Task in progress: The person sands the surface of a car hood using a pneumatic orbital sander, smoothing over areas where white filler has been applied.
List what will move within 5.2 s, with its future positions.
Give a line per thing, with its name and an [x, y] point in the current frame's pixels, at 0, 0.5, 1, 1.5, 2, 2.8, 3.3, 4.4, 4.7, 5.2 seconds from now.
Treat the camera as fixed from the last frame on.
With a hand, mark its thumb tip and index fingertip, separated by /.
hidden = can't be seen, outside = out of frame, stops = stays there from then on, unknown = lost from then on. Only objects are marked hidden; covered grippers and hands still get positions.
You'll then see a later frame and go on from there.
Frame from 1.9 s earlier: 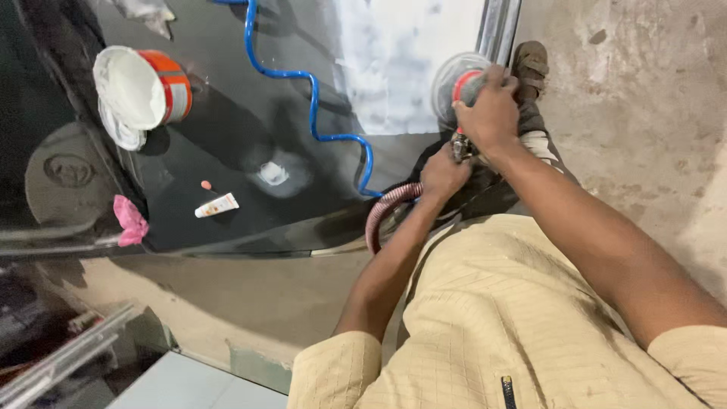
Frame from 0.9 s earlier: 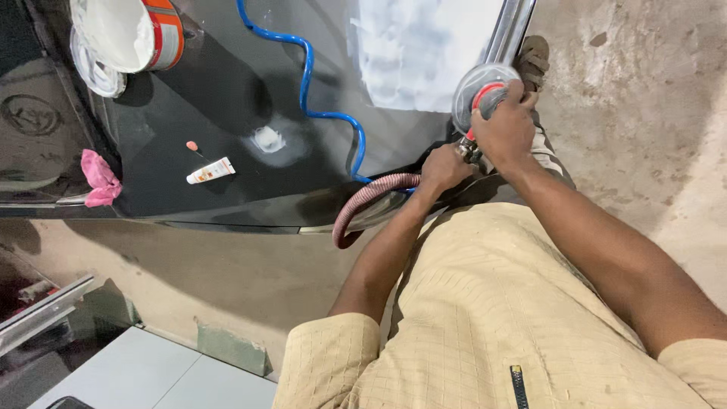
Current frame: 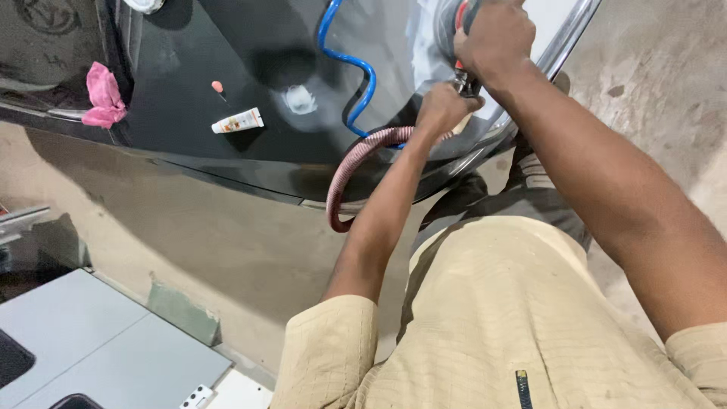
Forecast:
grey and red pneumatic orbital sander: [463, 25] [454, 74] outside outside outside outside outside outside outside outside
blue coiled air hose: [341, 57] [312, 55] outside outside outside outside outside outside outside outside
pink corrugated hose: [346, 168] [336, 176] [400, 113] [371, 129] [378, 122] [371, 106] [369, 107] [372, 103] [362, 103] [362, 105]
left hand: [479, 108]/[461, 106] [463, 149]/[448, 145] [552, 53]/[525, 59] [519, 79]/[498, 88] [549, 51]/[525, 56] [545, 17]/[528, 29] [542, 11]/[526, 25] outside/[526, 4] outside/[517, 2] [533, 12]/[520, 25]
right hand: [460, 39]/[494, 5] [445, 91]/[478, 51] outside [499, 9]/outside outside outside outside outside outside outside

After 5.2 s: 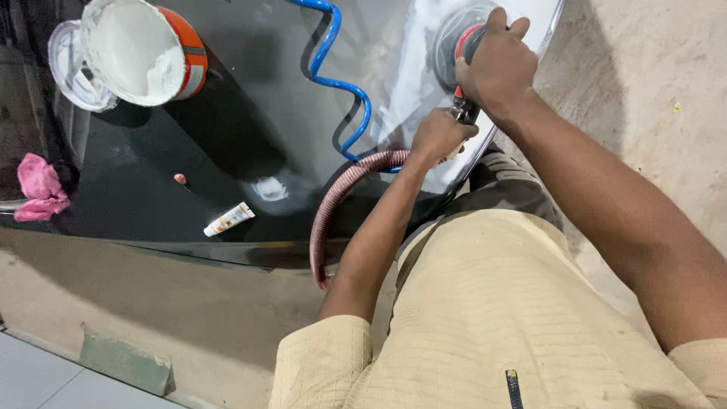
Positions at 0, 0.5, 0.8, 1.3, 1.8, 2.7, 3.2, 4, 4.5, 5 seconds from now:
grey and red pneumatic orbital sander: [468, 49] [464, 60] [486, 87] [452, 114] [517, 110] [498, 56] [537, 61] [487, 30] [456, 22] [542, 62]
blue coiled air hose: [316, 74] [313, 75] [322, 77] [315, 73] [341, 26] outside outside outside outside outside
pink corrugated hose: [332, 199] [328, 204] [335, 203] [333, 216] [365, 192] [377, 172] [391, 153] [357, 158] [348, 163] [382, 145]
left hand: [475, 130]/[464, 135] [472, 141]/[461, 144] [479, 159]/[461, 155] [456, 185]/[438, 180] [496, 160]/[478, 161] [487, 133]/[472, 142] [512, 124]/[494, 125] [485, 114]/[472, 121] [457, 107]/[454, 110] [517, 125]/[497, 122]
right hand: [460, 64]/[503, 15] [457, 77]/[493, 36] [478, 99]/[521, 68] [449, 131]/[482, 105] [512, 117]/[549, 99] [492, 69]/[528, 38] [529, 69]/[569, 50] [484, 44]/[523, 5] [453, 38]/outside [538, 69]/[583, 48]

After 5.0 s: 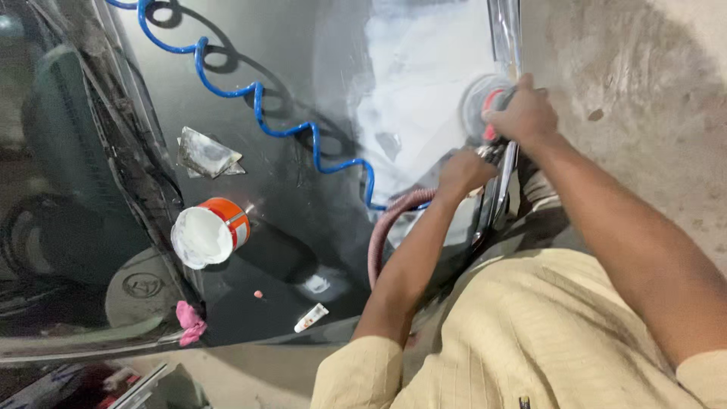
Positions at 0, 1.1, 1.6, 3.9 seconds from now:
grey and red pneumatic orbital sander: [491, 109] [381, 134] [476, 106] hidden
blue coiled air hose: [258, 105] [234, 161] [257, 129] hidden
pink corrugated hose: [381, 229] [342, 266] [379, 238] outside
left hand: [493, 169]/[479, 169] [423, 184]/[422, 187] [481, 170]/[470, 176] [573, 169]/[534, 176]
right hand: [487, 117]/[527, 79] [385, 145]/[390, 110] [469, 122]/[508, 78] outside

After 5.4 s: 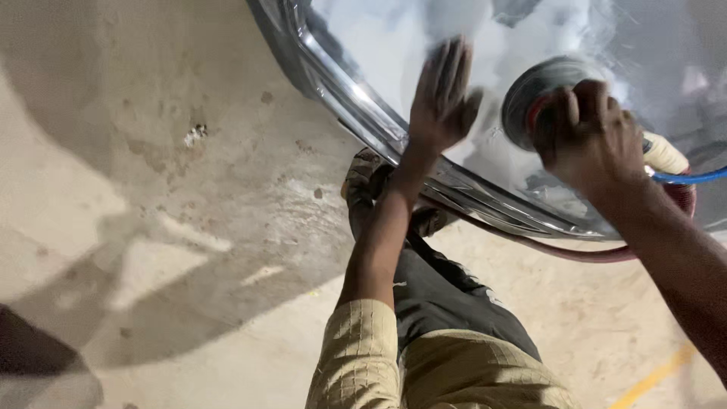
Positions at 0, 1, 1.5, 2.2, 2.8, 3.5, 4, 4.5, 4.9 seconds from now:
grey and red pneumatic orbital sander: [551, 110] [474, 135] [415, 93] [386, 66] [450, 137] [393, 69] [395, 45] [372, 47] [353, 20]
blue coiled air hose: [687, 178] [659, 178] [655, 130] [644, 100] [714, 160] [550, 113] [532, 97] [520, 97] [507, 71]
pink corrugated hose: [613, 254] [521, 249] [492, 236] [469, 219] [514, 258] [397, 196] [376, 186] [350, 187] [350, 170]
left hand: [481, 93]/[466, 49] [573, 134]/[551, 119] [467, 135]/[467, 130] [446, 111]/[447, 111] [496, 168]/[499, 162] [420, 121]/[424, 117] [415, 108]/[421, 102] [393, 101]/[399, 95] [387, 79]/[393, 72]
right hand: [540, 141]/[563, 88] [463, 139]/[471, 95] [396, 141]/[387, 104] [374, 105]/[350, 66] [419, 176]/[420, 132] [357, 96]/[372, 55] [352, 72]/[375, 25] [331, 69]/[352, 25] [309, 46]/outside

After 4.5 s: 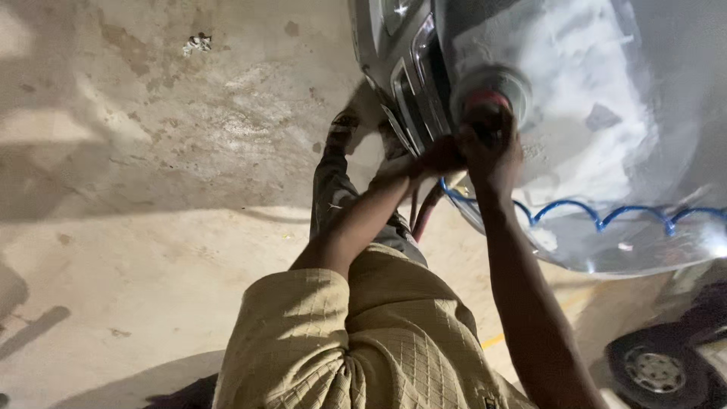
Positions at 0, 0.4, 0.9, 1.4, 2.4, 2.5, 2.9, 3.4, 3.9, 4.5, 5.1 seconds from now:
grey and red pneumatic orbital sander: [488, 107] [484, 78] [525, 62] [487, 79] [547, 20] [568, 14] [527, 35] [502, 35] [567, 13] [582, 18] [577, 11]
blue coiled air hose: [591, 214] [595, 199] [625, 202] [653, 196] [672, 189] [683, 187] [684, 187] [678, 185] [688, 187] [702, 191] [656, 180]
pink corrugated hose: [426, 211] [431, 198] [441, 201] [453, 221] [489, 192] [495, 193] [493, 203] [487, 225] [491, 204] [485, 207] [490, 198]
left hand: [475, 144]/[478, 137] [478, 124]/[481, 116] [512, 111]/[514, 101] [495, 112]/[496, 103] [555, 72]/[558, 64] [575, 63]/[578, 55] [549, 93]/[551, 89] [549, 109]/[549, 108] [582, 95]/[577, 97] [596, 100]/[584, 107] [541, 116]/[526, 122]
right hand: [466, 131]/[498, 103] [456, 104]/[486, 72] [499, 85]/[537, 53] [441, 100]/[480, 59] [524, 51]/outside [535, 54]/outside [518, 73]/[552, 22] [496, 81]/[509, 28] [537, 49]/outside [558, 40]/outside [555, 29]/outside

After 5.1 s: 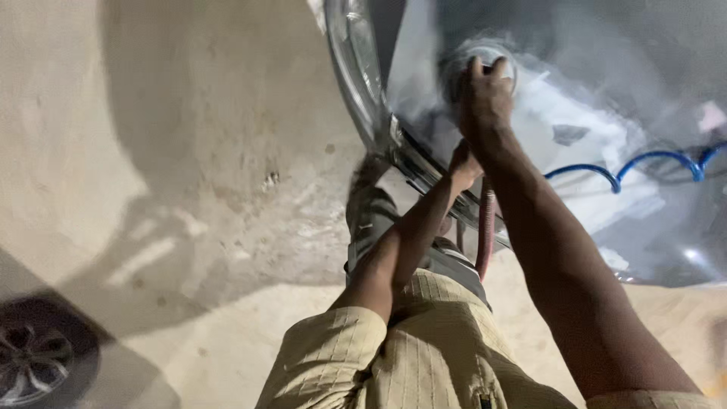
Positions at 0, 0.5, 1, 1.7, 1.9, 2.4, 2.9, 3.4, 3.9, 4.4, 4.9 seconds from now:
grey and red pneumatic orbital sander: [482, 73] [535, 96] [503, 85] [450, 165] [447, 176] [513, 188] [477, 223] [557, 158] [506, 208] [450, 192] [478, 218]
blue coiled air hose: [630, 165] [607, 183] [582, 173] [546, 213] [529, 222] [570, 259] [550, 257] [602, 243] [561, 268] [508, 237] [513, 243]
pink corrugated hose: [486, 227] [443, 212] [420, 200] [431, 236] [434, 246] [441, 269] hidden hidden hidden [439, 295] [446, 282]
left hand: [507, 147]/[499, 156] [506, 169]/[505, 153] [473, 170]/[475, 163] [434, 213]/[445, 189] [420, 224]/[436, 207] [456, 243]/[477, 229] [453, 251]/[466, 230] [487, 213]/[501, 196] [460, 253]/[475, 231] [422, 224]/[438, 210] [420, 231]/[425, 221]
right hand: [462, 92]/[478, 61] [516, 93]/[565, 74] [488, 85]/[529, 68] [451, 163]/[467, 156] [448, 173]/[464, 169] [517, 194]/[549, 189] [486, 236]/[502, 226] [581, 184]/[607, 165] [518, 225]/[535, 216] [445, 211]/[472, 201] [483, 227]/[510, 243]

